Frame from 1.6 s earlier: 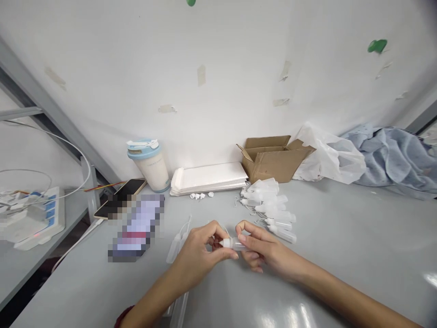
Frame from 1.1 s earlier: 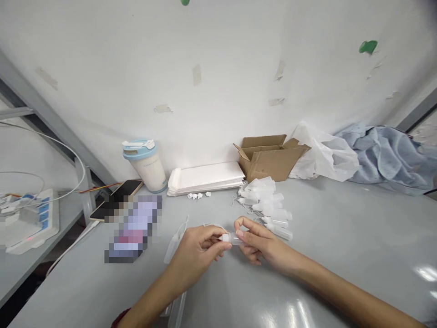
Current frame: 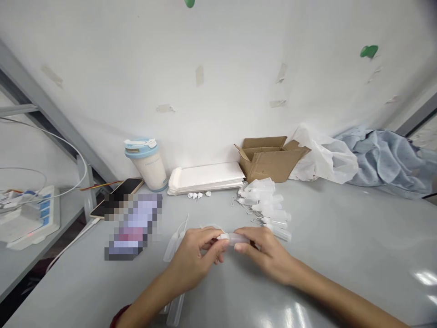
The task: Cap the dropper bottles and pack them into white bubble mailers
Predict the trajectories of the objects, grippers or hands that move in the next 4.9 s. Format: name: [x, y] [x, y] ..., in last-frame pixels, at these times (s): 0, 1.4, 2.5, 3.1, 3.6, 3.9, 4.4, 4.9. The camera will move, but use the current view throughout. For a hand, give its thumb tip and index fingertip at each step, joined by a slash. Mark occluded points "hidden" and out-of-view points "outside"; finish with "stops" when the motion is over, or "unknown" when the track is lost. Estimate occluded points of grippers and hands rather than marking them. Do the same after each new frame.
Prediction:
translucent dropper bottle: [238, 239] [257, 210] [266, 190] hidden hidden hidden hidden hidden
translucent dropper bottle: [180, 246] [180, 246] [180, 246] [180, 246] [180, 246] [180, 245] [212, 214] [225, 223]
white needle-tip cap: [223, 237] [242, 204] hidden hidden hidden hidden hidden hidden
white needle-tip cap: [195, 195] [195, 195] [195, 195] [190, 204] [188, 204] [178, 199] [193, 212] [213, 222]
left hand: [229, 240]/[226, 257] [183, 202]/[190, 200] [192, 202]/[198, 196] [189, 204]/[195, 197] [191, 206]/[192, 204] [181, 200]/[180, 198] [199, 213]/[199, 215] [213, 220]/[206, 238]
right hand: [234, 242]/[235, 252] [252, 207]/[249, 217] [267, 184]/[262, 182] [264, 194]/[258, 192] [216, 231]/[208, 231] [179, 252]/[182, 251] [216, 224]/[210, 224] [232, 229]/[225, 231]

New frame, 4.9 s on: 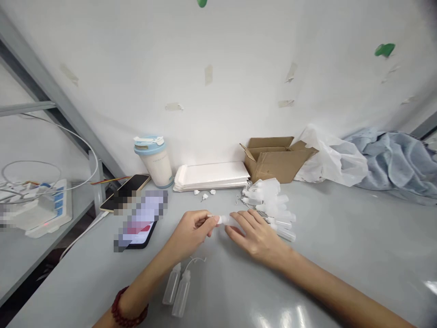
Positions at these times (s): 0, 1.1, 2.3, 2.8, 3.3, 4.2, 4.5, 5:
translucent dropper bottle: [231, 221] [236, 222] [240, 216] [241, 218] [242, 218] [239, 232] stops
white needle-tip cap: [219, 220] [202, 279] hidden hidden hidden [226, 229] stops
left hand: [219, 217]/[212, 234] [220, 213]/[224, 225] unknown
right hand: [237, 227]/[230, 229] [247, 227]/[234, 231] [252, 223]/[239, 228] [254, 224]/[240, 229] [252, 223]/[245, 228] [242, 237]/[236, 228] stops

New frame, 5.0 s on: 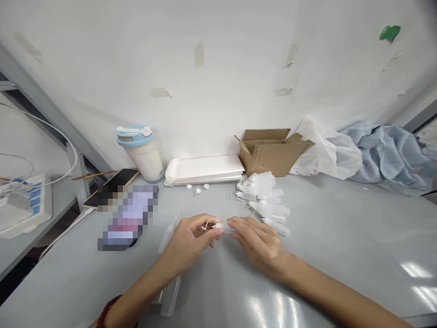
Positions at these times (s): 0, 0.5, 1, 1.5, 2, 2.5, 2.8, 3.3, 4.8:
translucent dropper bottle: [231, 228] [232, 228] [232, 231] [231, 236] [234, 235] [249, 201] [251, 206] [244, 211] [244, 211]
translucent dropper bottle: [171, 297] [171, 297] [171, 297] [171, 297] [171, 297] [171, 297] [171, 297] [171, 297] [183, 293]
white needle-tip cap: [218, 226] [220, 226] [219, 228] [221, 233] [221, 232] [240, 194] [244, 199] [238, 204] [238, 204]
white needle-tip cap: [197, 191] [197, 191] [197, 191] [197, 191] [197, 191] [199, 193] [200, 194] [196, 199] [196, 204]
left hand: [223, 229]/[224, 233] [223, 228]/[225, 236] [224, 232]/[222, 248] [224, 229]/[217, 252] [224, 231]/[222, 249] [190, 200]/[202, 192] [190, 204]/[205, 194] [194, 202]/[204, 201] [198, 205]/[200, 199]
right hand: [236, 232]/[228, 223] [238, 231]/[228, 223] [236, 234]/[226, 227] [232, 243]/[228, 236] [227, 233]/[237, 253] [249, 201]/[252, 203] [251, 200]/[255, 201] [206, 298]/[195, 278] [177, 321]/[190, 282]

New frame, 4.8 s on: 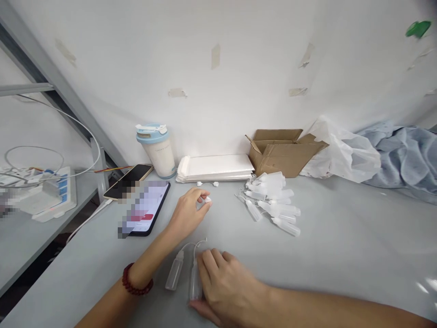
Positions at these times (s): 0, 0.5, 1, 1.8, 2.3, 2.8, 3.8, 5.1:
translucent dropper bottle: [195, 282] [232, 227] [237, 225] [242, 221] [245, 215] [244, 226] [251, 231] [250, 234]
white needle-tip cap: [208, 200] [213, 208] [216, 212] [220, 218] [226, 217] [230, 223] [236, 225] [238, 229]
left hand: [209, 201]/[211, 196] [215, 206]/[219, 206] [230, 214]/[230, 215] [234, 218]/[233, 220] [230, 220]/[227, 214] [227, 227]/[228, 219] [235, 227]/[237, 232] [240, 235]/[234, 237]
right hand: [189, 307]/[201, 273] [231, 239]/[229, 215] [240, 230]/[231, 213] [243, 227]/[232, 213] [243, 214]/[231, 212] [239, 224]/[228, 228] [241, 219]/[251, 236] [242, 220]/[245, 232]

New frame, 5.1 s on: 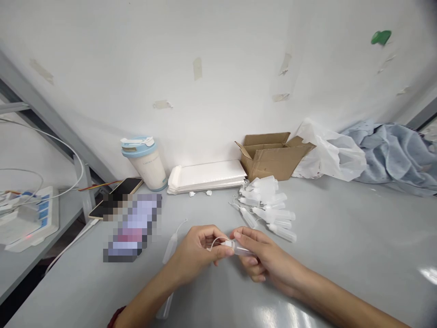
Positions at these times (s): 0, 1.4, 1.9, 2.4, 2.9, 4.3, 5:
translucent dropper bottle: [242, 249] [241, 250] [242, 241] [243, 237] [243, 239] [239, 249] [259, 202]
white needle-tip cap: [229, 244] [229, 244] [229, 241] [229, 239] [231, 244] [232, 255] [247, 200]
left hand: [234, 249]/[228, 251] [232, 243]/[233, 254] [230, 239]/[225, 259] [230, 239]/[232, 262] [231, 248]/[227, 266] [231, 261]/[230, 267] [173, 269]/[160, 287]
right hand: [234, 232]/[239, 245] [234, 232]/[236, 242] [235, 238]/[240, 244] [240, 237]/[237, 236] [239, 231]/[244, 245] [234, 231]/[247, 246] [254, 204]/[255, 201]

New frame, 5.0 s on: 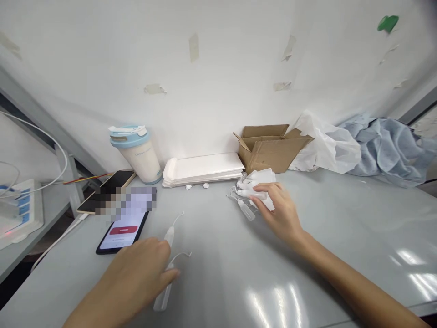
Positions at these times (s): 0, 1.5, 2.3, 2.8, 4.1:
translucent dropper bottle: [163, 292] [239, 219] [234, 223] [235, 233] [237, 237]
white needle-tip cap: [206, 185] [209, 186] [226, 224] [227, 232] [228, 238]
left hand: [171, 262]/[157, 280] [203, 189]/[207, 189] [224, 226]/[225, 225] [225, 235]/[226, 234] [232, 237]/[232, 244]
right hand: [253, 196]/[253, 193] [249, 225]/[236, 214] [238, 227]/[228, 217] [240, 236]/[227, 227] [238, 234]/[233, 226]

